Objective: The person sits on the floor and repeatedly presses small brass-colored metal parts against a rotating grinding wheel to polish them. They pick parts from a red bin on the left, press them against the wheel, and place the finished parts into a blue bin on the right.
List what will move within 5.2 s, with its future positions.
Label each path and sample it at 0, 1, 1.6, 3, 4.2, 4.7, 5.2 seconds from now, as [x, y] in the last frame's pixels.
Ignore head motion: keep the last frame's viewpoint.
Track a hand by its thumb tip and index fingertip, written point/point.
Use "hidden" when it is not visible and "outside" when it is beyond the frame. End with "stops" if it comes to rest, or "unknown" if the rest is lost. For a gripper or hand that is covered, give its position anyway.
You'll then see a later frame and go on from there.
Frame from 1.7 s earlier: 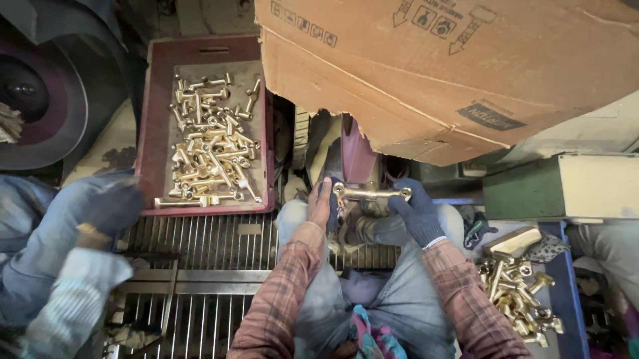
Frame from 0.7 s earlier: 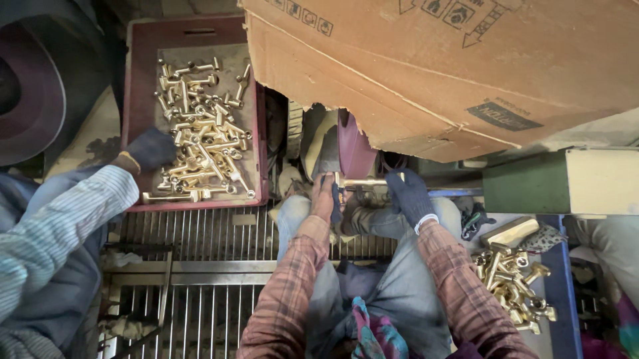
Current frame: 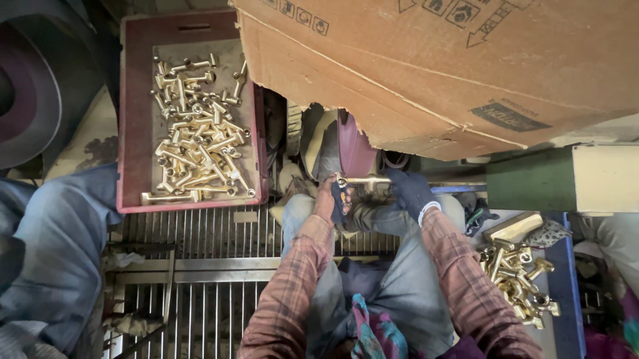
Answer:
long brass pipe fitting with center port: [368, 181] [372, 181] [369, 186] [336, 184] [334, 179] [342, 221] [370, 226]
left hand: [334, 178]/[339, 178] [332, 170]/[336, 172] [333, 178]/[341, 185] [311, 179]/[305, 174] [298, 171]/[301, 181] [300, 223]/[301, 210] [321, 212]/[328, 210]
right hand: [390, 171]/[389, 182] [393, 177]/[393, 177] [389, 174]/[393, 191] [369, 184]/[364, 174] [369, 174]/[361, 178] [390, 225]/[383, 204] [395, 235]/[397, 215]

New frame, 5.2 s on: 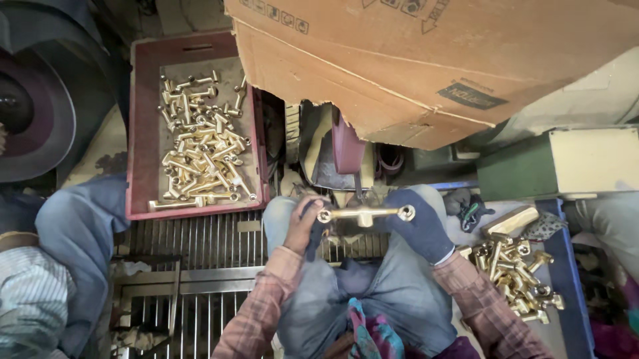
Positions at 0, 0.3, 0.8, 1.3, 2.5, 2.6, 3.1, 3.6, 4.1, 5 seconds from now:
long brass pipe fitting with center port: [365, 213] [367, 189] [366, 178] [365, 175] [371, 185] [371, 180] [371, 172] [369, 177] [338, 185] [332, 179]
left hand: [318, 203]/[325, 201] [325, 177]/[329, 176] [326, 166]/[330, 171] [325, 168]/[330, 174] [322, 176]/[325, 179] [324, 170]/[327, 173] [330, 163]/[337, 168] [331, 173]/[338, 182] [308, 184]/[302, 173] [304, 165]/[302, 170]
right hand: [389, 220]/[390, 201] [391, 191]/[393, 173] [386, 176]/[392, 164] [382, 167]/[383, 169] [394, 187]/[398, 172] [393, 182]/[399, 166] [390, 167]/[391, 170] [392, 172]/[391, 181] [373, 188]/[375, 166] [362, 180]/[360, 171]

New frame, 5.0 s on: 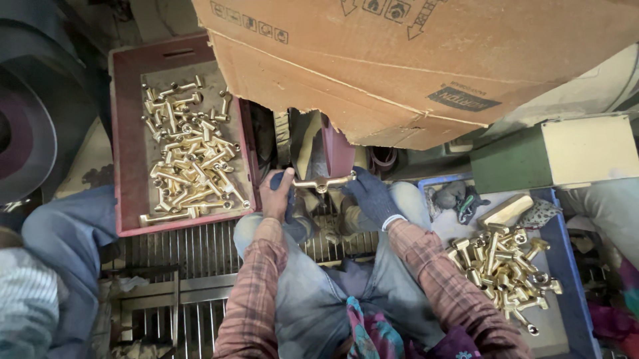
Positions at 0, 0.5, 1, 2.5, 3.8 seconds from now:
left hand: [291, 171]/[291, 176] [292, 171]/[292, 175] [294, 170]/[295, 178] [294, 179]/[293, 169] [371, 199]/[366, 193]
right hand: [351, 183]/[349, 173] [353, 175]/[351, 169] [356, 167]/[351, 174] [358, 175]/[352, 171] [388, 250]/[391, 240]

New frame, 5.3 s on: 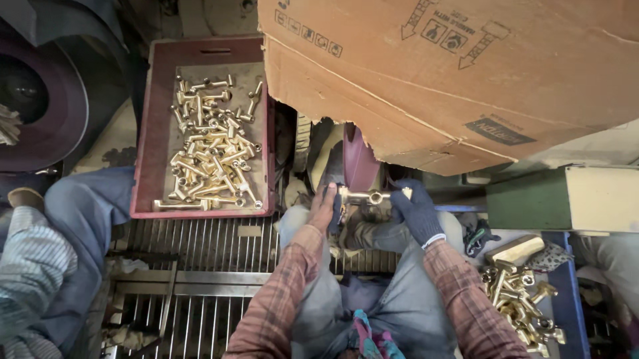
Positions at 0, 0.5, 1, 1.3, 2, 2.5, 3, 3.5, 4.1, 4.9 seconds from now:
long brass pipe fitting with center port: [374, 197] [374, 194] [376, 201] [381, 203] [375, 192] [379, 197] [372, 195] [346, 208] [341, 197] [336, 192]
left hand: [333, 186]/[339, 190] [334, 184]/[341, 189] [336, 194]/[345, 199] [331, 193]/[337, 193] [331, 183]/[345, 193] [331, 188]/[336, 184] [335, 183]/[342, 193] [321, 216]/[308, 193] [317, 194]/[311, 185] [310, 176]/[308, 194]
right hand: [395, 194]/[398, 185] [393, 186]/[391, 193] [395, 197]/[393, 202] [402, 207]/[409, 191] [390, 185]/[392, 198] [400, 200]/[408, 185] [392, 193]/[394, 203] [386, 213]/[386, 189] [374, 197]/[371, 186] [372, 192]/[364, 192]

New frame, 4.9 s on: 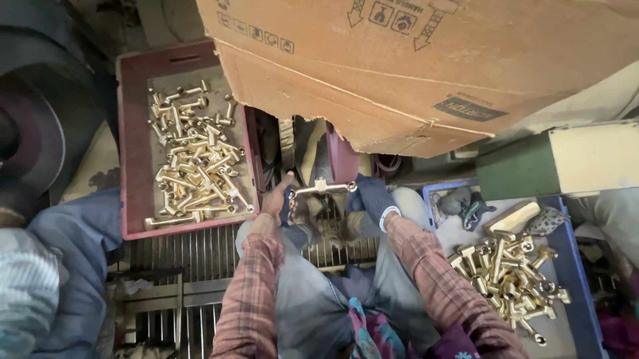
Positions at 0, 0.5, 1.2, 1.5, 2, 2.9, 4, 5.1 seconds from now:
long brass pipe fitting with center port: [321, 187] [328, 199] [323, 191] [330, 190] [326, 192] [359, 192] [356, 186] [366, 197]
left hand: [292, 175]/[293, 193] [300, 204]/[293, 190] [292, 185]/[297, 190] [301, 197]/[297, 182] [298, 194]/[296, 183] [312, 182]/[323, 186] [316, 178]/[328, 180] [311, 191]/[321, 193]
right hand: [356, 183]/[348, 184] [365, 198]/[359, 184] [355, 187]/[353, 189] [364, 186]/[358, 180] [358, 186]/[352, 186] [385, 186]/[381, 179] [377, 175]/[379, 184] [391, 195]/[392, 181]

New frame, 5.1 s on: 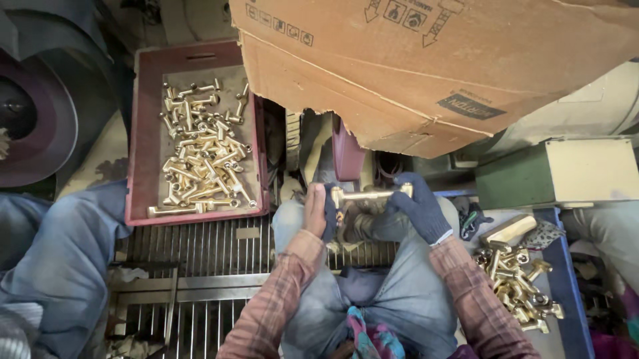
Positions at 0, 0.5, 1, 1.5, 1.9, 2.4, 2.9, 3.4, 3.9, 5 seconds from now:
long brass pipe fitting with center port: [371, 195] [366, 185] [367, 189] [363, 187] [360, 196] [334, 187] [331, 185] [329, 188] [331, 184] [207, 153]
left hand: [318, 186]/[327, 190] [322, 176]/[334, 183] [320, 182]/[332, 187] [319, 179]/[329, 184] [328, 196]/[326, 195] [311, 199]/[301, 180] [304, 178]/[303, 182] [298, 176]/[298, 189] [305, 182]/[301, 176] [231, 162]/[206, 156]
right hand: [397, 194]/[398, 181] [385, 177]/[385, 185] [388, 179]/[390, 188] [380, 181]/[382, 183] [389, 188]/[382, 190] [370, 187]/[364, 173] [364, 186]/[363, 180] [365, 181]/[359, 186] [365, 183]/[359, 174] [426, 234]/[411, 233]

